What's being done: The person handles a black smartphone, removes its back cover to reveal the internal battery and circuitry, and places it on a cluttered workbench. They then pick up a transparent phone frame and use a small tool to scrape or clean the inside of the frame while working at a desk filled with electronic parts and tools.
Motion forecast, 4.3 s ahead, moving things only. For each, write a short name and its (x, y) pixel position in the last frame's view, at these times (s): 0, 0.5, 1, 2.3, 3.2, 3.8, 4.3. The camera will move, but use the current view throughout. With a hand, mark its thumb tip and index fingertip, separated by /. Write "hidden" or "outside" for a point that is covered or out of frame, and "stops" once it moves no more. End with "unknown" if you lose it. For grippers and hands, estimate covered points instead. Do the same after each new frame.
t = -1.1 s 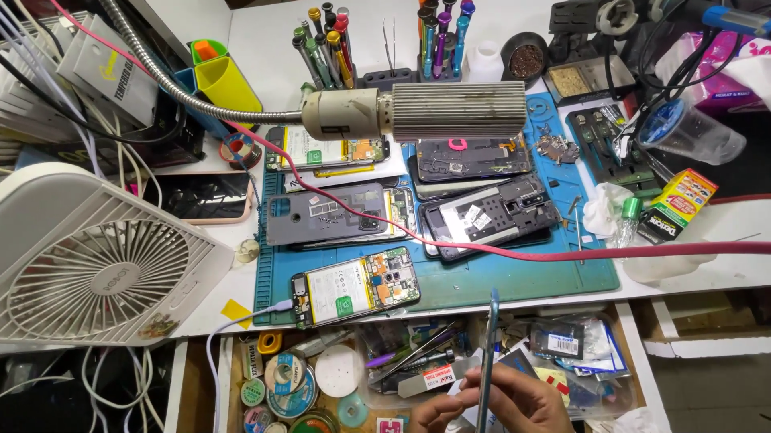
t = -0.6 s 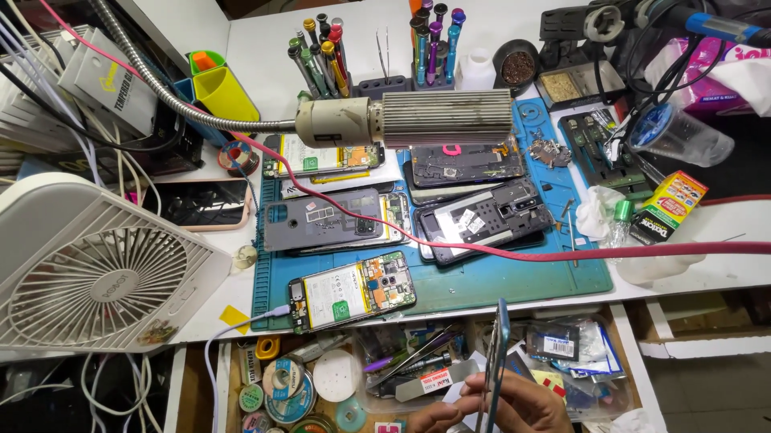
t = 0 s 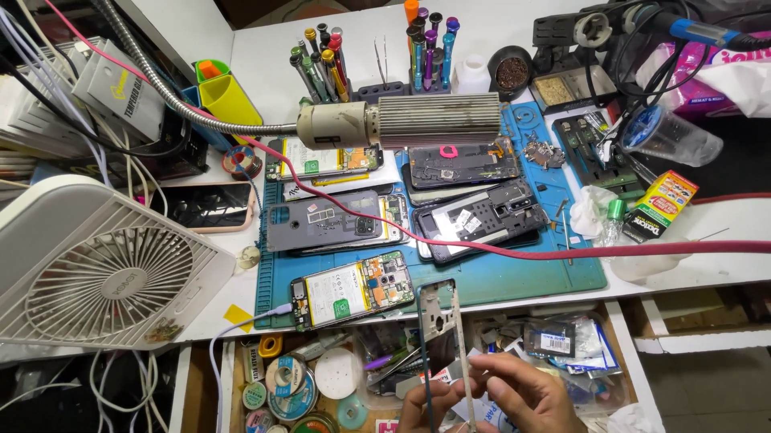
blue-edged phone frame: (445, 361) (474, 375) outside (535, 409) (532, 402) (536, 407) (535, 401)
left hand: (463, 422)/(453, 393) outside/(466, 403) outside/(408, 352) outside/(378, 349) outside/(381, 358) outside/(384, 355) outside/(389, 356)
right hand: (491, 381)/(472, 359) (486, 372)/(470, 364) (499, 402)/(479, 398) outside/(500, 327) (534, 385)/(496, 338) (571, 416)/(502, 342) (540, 377)/(504, 344)

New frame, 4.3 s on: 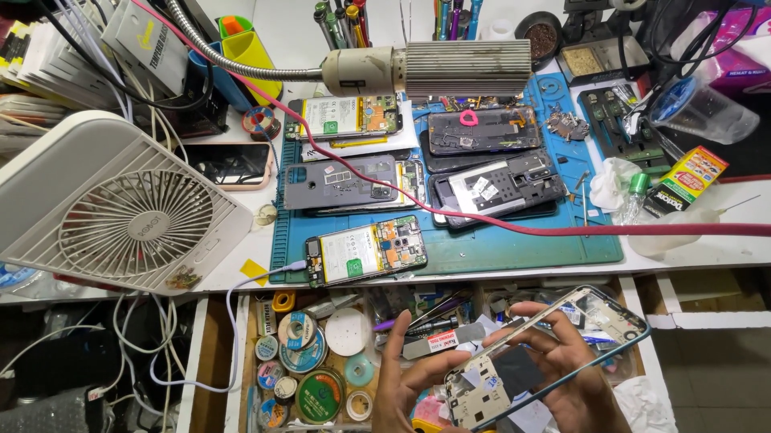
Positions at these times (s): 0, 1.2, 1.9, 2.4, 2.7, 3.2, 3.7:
blue-edged phone frame: (545, 358) (541, 365) (496, 389) (489, 387) (482, 386) stops
left hand: (478, 412)/(402, 310) (446, 405)/(446, 327) (465, 374)/(465, 369) (464, 373)/(466, 366) stops
right hand: (550, 339)/(514, 310) (571, 371)/(525, 291) (512, 419)/(482, 317) (500, 410)/(480, 322) (493, 410)/(474, 323) (488, 406)/(472, 323) (488, 405)/(471, 324)

